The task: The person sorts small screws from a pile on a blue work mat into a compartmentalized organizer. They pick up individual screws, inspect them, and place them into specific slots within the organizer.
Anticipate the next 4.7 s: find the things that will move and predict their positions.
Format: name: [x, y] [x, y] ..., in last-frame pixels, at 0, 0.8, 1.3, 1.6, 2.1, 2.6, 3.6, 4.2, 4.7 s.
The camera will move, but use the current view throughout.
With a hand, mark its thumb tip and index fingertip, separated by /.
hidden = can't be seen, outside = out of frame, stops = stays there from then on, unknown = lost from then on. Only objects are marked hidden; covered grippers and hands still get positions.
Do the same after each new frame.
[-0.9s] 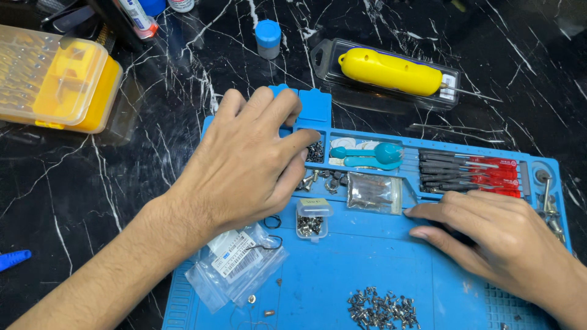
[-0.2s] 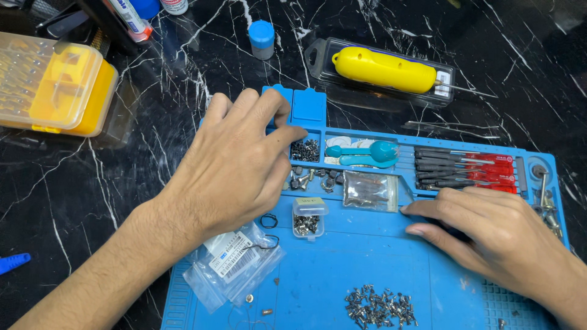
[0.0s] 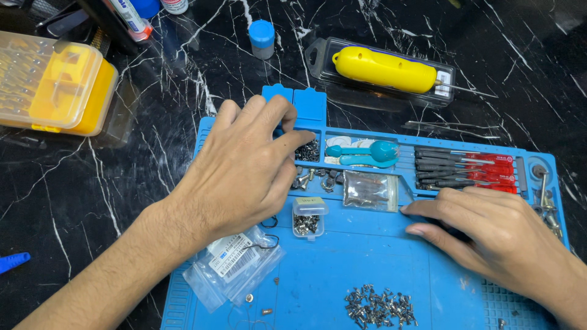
small dark screw: hidden hidden hidden hidden hidden hidden [426, 306] [411, 293] [422, 268]
left hand: [286, 152]/[307, 135] [370, 262]/[379, 237] outside/[399, 287] [423, 327]/[405, 289] [418, 311]/[410, 299] [418, 307]/[414, 306] [391, 283]/[398, 272] [397, 285]/[405, 266] [440, 289]/[436, 274]
right hand: [413, 236]/[405, 211] [409, 229]/[411, 210] [417, 219]/[418, 204] [420, 215]/[422, 203] [420, 216]/[420, 203] [418, 215]/[420, 204] [439, 317]/[426, 310] [421, 301]/[414, 293] [434, 265]/[419, 254]

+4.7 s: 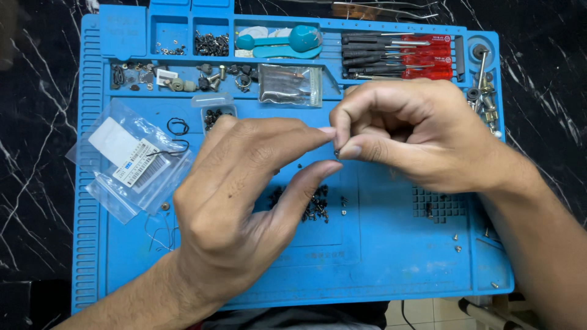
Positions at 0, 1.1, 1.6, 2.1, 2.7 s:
small dark screw: [337, 153] [216, 42] hidden hidden hidden
small dark screw: hidden [330, 189] [334, 153] [345, 108] [226, 34]
left hand: [336, 158]/[327, 138] [214, 38]/[207, 38] [318, 107]/[330, 102] [336, 102]/[354, 108] [227, 30]/[214, 32]
right hand: [345, 145]/[336, 141] [340, 197]/[332, 191] [343, 156]/[340, 154] [345, 117]/[336, 116] [325, 182]/[319, 170]

